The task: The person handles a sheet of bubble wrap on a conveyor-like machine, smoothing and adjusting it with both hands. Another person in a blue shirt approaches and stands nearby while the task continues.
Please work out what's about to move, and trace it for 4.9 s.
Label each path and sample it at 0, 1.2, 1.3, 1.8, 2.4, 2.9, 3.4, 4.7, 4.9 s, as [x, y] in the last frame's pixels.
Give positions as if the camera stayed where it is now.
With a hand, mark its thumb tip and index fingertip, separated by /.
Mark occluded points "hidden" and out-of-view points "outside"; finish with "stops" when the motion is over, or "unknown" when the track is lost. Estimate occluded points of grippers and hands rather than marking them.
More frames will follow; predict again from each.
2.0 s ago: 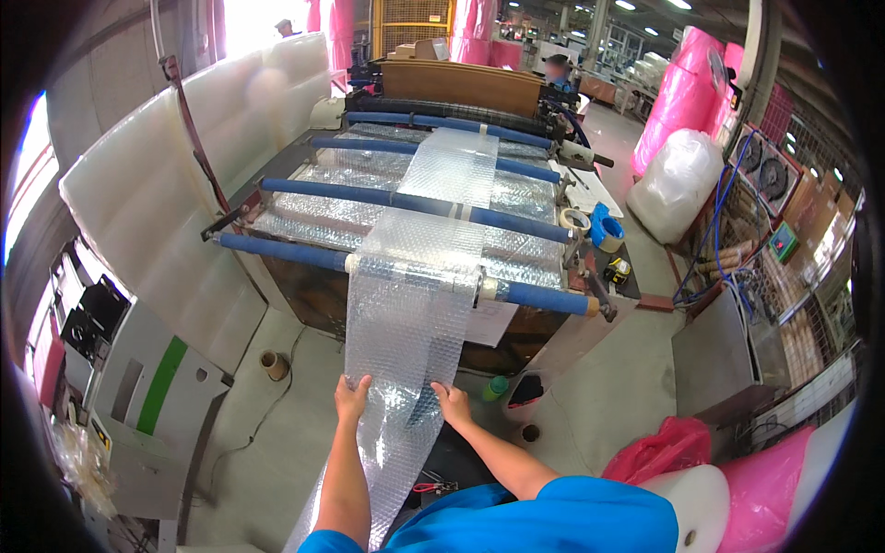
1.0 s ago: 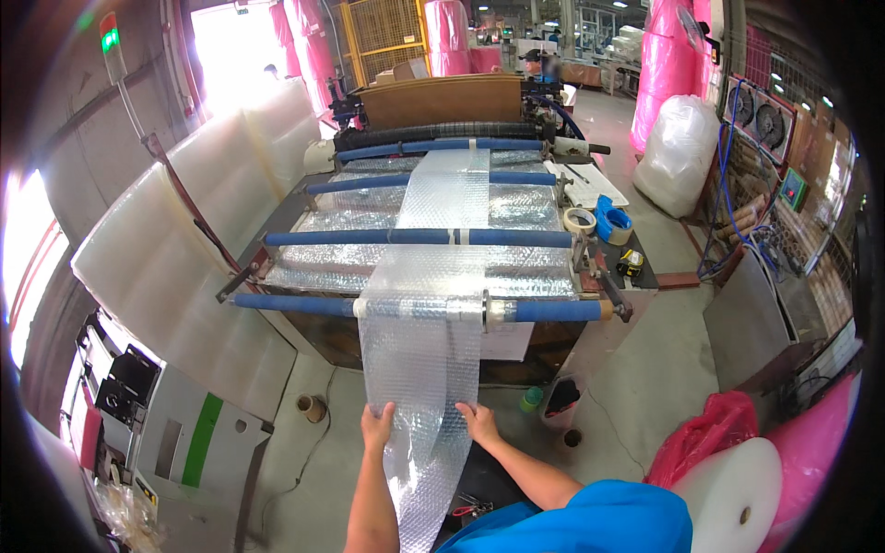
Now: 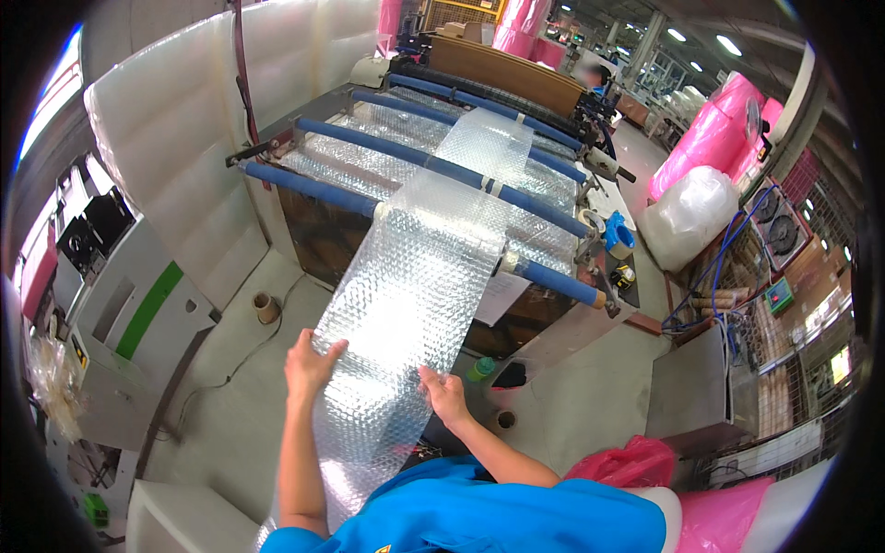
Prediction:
long clear bubble wrap sheet: [405, 318] [409, 294] [409, 298] [409, 293] [416, 288] [393, 327] [407, 318] [408, 311] [407, 304]
left hand: [342, 344]/[315, 338] [359, 334]/[342, 336] [359, 334]/[342, 337] [360, 333]/[344, 339] [383, 261]/[364, 260] [337, 357]/[314, 345] [358, 350]/[347, 352] [362, 348]/[348, 347] [366, 321]/[351, 321]
right hand: [423, 368]/[422, 390] [425, 355]/[428, 363] [424, 356]/[427, 363] [424, 354]/[427, 364] [461, 280]/[458, 289] [429, 376]/[423, 388] [438, 363]/[433, 371] [436, 358]/[436, 359] [445, 336]/[441, 345]

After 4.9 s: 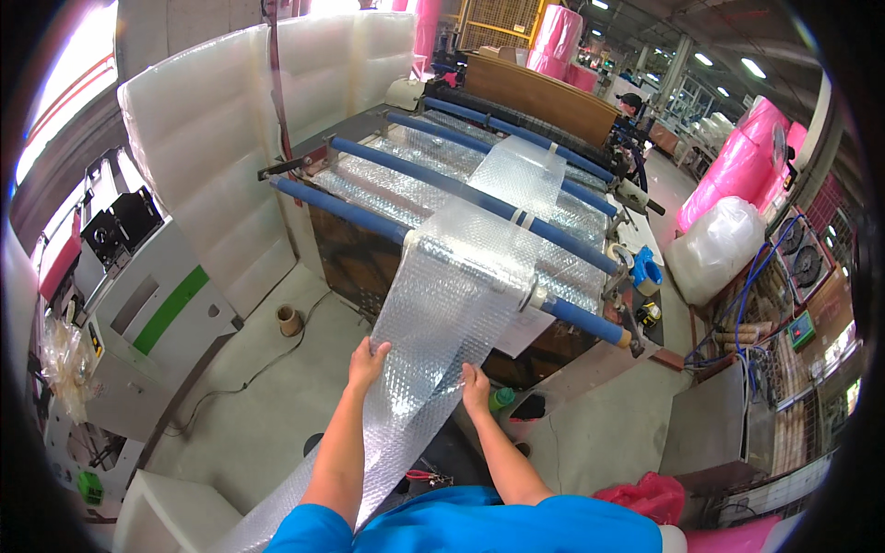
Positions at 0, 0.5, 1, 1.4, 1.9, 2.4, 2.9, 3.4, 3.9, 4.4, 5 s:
long clear bubble wrap sheet: [431, 332] [435, 335] [423, 349] [433, 337] [423, 320] [415, 319] [432, 322] [432, 322] [423, 331] stops
left hand: [389, 346]/[374, 344] [414, 285]/[388, 284] [361, 368]/[343, 359] [376, 352]/[366, 357] [349, 352]/[352, 354] [351, 352]/[350, 355] [370, 334]/[366, 341] [406, 299]/[381, 295] [354, 351]/[341, 346] [394, 361]/[373, 354] [393, 365]/[370, 349]
right hand: [467, 366]/[463, 375] [493, 313]/[489, 321] [447, 414]/[443, 429] [452, 384]/[454, 400] [438, 389]/[433, 391] [437, 382]/[431, 389] [455, 366]/[455, 384] [467, 342]/[467, 345] [429, 426]/[424, 435] [444, 390]/[442, 402] [442, 394]/[441, 402]

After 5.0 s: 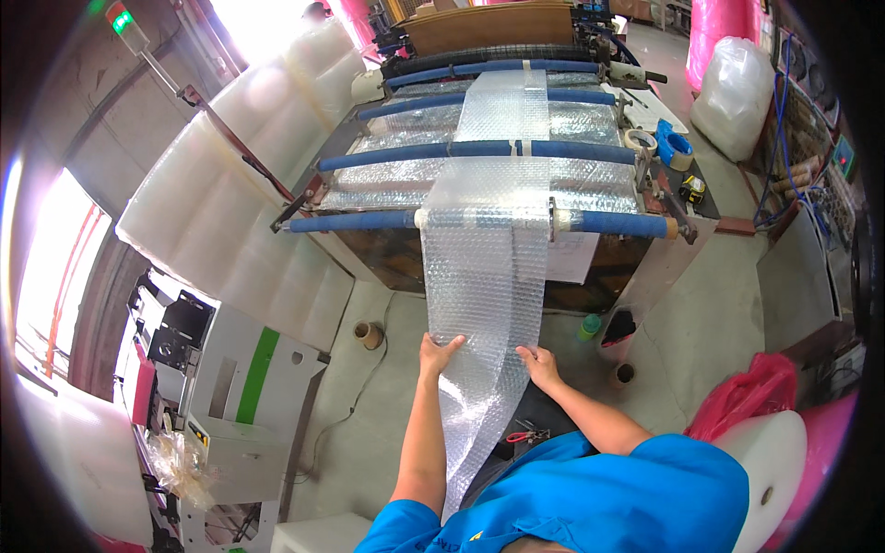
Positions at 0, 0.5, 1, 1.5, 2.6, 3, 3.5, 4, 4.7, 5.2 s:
long clear bubble wrap sheet: [484, 293] [486, 289] [486, 282] [484, 290] [482, 292] [483, 285] [484, 284] [486, 275] [477, 306] [480, 300]
left hand: [464, 339]/[439, 333] [467, 341]/[437, 340] [463, 286]/[434, 287] [464, 320]/[439, 315] [434, 333]/[433, 340] [451, 334]/[436, 334] [457, 333]/[440, 331] [451, 258]/[430, 259] [424, 350]/[400, 347] [419, 347]/[418, 359]
right hand: [519, 349]/[522, 356] [519, 351]/[523, 356] [524, 295]/[529, 309] [518, 317]/[520, 326] [522, 347]/[528, 361] [521, 342]/[529, 357] [520, 340]/[526, 353] [526, 262]/[527, 280] [515, 368]/[516, 385] [513, 375]/[519, 398]

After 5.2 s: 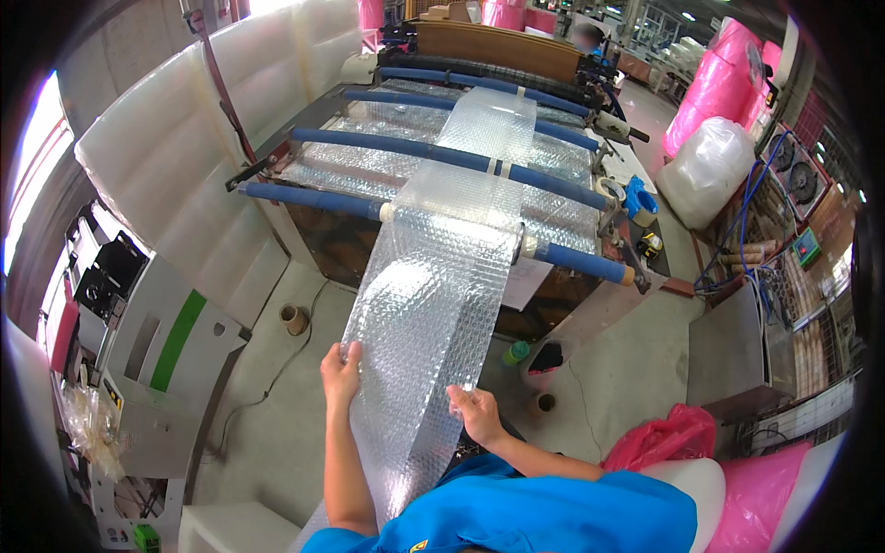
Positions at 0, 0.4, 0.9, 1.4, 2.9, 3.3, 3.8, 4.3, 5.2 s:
left hand: [356, 343]/[352, 355] [346, 341]/[353, 357] [376, 324]/[374, 332] [375, 316]/[375, 324] [382, 329]/[372, 332] [386, 323]/[372, 325] [387, 323]/[371, 322] [388, 322]/[373, 320] [376, 329]/[356, 330]
right hand: [453, 387]/[454, 410] [455, 392]/[458, 411] [460, 353]/[461, 364] [461, 349]/[464, 360] [459, 369]/[464, 380] [459, 360]/[462, 371] [459, 360]/[463, 367] [460, 358]/[463, 369] [453, 353]/[454, 361]

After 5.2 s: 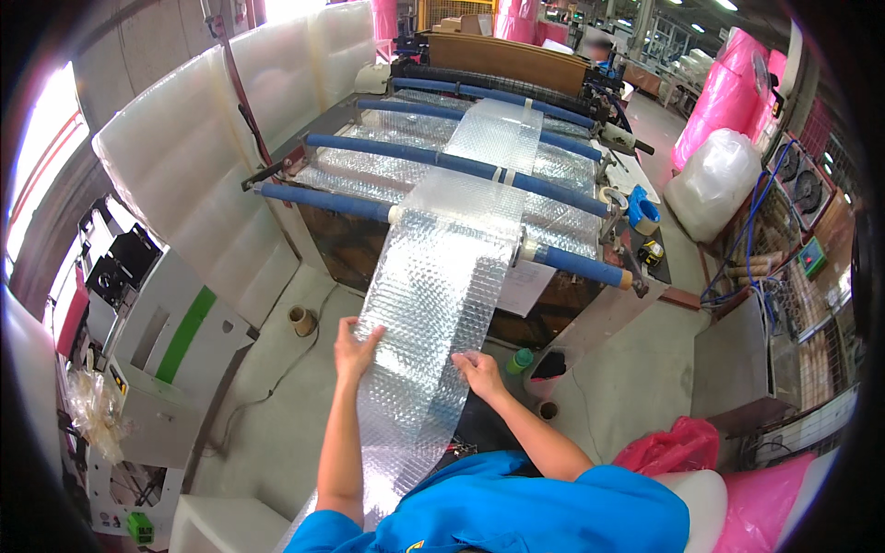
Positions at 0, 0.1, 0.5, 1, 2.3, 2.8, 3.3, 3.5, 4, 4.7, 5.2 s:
long clear bubble wrap sheet: [431, 304] [427, 310] [431, 307] [435, 305] [440, 299] [433, 307] [432, 305] [429, 313] [426, 323] [430, 316] [441, 292]
left hand: [381, 326]/[362, 328] [358, 316]/[346, 324] [363, 322]/[360, 332] [399, 329]/[374, 332] [411, 285]/[387, 287] [407, 329]/[380, 324] [395, 333]/[374, 331] [394, 331]/[375, 330] [395, 329]/[372, 324] [397, 330]/[376, 326] [409, 284]/[387, 281]
right hand: [455, 353]/[456, 361] [456, 360]/[455, 373] [464, 358]/[462, 374] [466, 351]/[467, 365] [480, 309]/[479, 322] [462, 344]/[468, 355] [284, 541]/[289, 523] outside/[240, 542] outside [370, 546]/[319, 524] [279, 523]/[243, 498]

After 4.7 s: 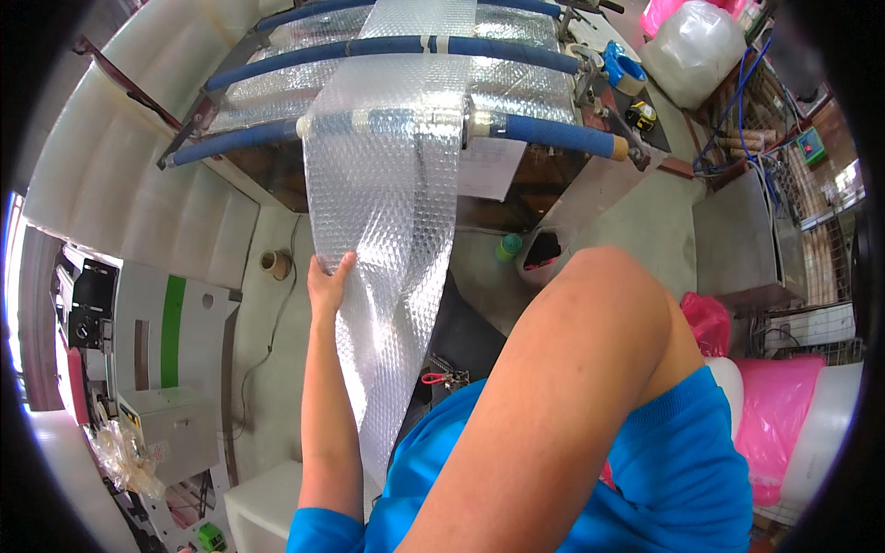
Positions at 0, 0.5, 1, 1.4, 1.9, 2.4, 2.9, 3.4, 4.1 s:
long clear bubble wrap sheet: [387, 228] [391, 197] [383, 219] [391, 183] [383, 217] [380, 219] [399, 203] [397, 197] [384, 211]
left hand: [353, 255]/[331, 257] [349, 200]/[327, 203] [343, 196]/[317, 204] [344, 208]/[324, 211] [347, 275]/[320, 275] [330, 281]/[321, 286] [362, 254]/[347, 260] [353, 208]/[337, 219] [346, 276]/[321, 280]
right hand: outside outside outside [277, 350]/[262, 324] [427, 253]/[456, 223] [428, 288]/[428, 305] [437, 260]/[440, 270] [436, 215]/[444, 233] [424, 271]/[434, 292]

